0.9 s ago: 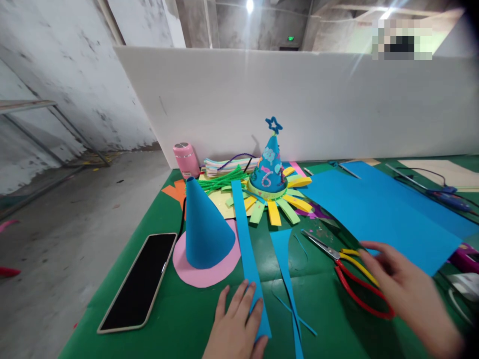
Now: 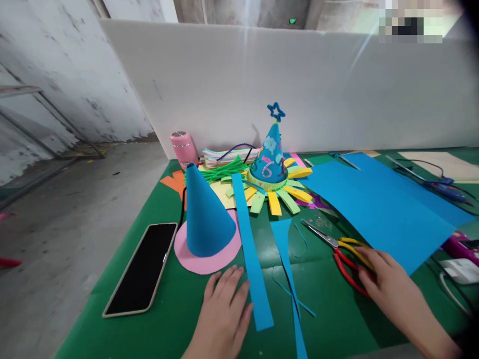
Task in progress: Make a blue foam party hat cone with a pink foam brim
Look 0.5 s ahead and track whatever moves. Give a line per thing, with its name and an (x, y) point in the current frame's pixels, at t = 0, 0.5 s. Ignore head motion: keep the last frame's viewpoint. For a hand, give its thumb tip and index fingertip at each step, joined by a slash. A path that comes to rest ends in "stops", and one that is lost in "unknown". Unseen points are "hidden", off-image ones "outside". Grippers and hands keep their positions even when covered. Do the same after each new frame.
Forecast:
left hand: (246, 303)/(254, 284) (258, 313)/(261, 293)
right hand: (360, 264)/(354, 250) (360, 260)/(359, 260)

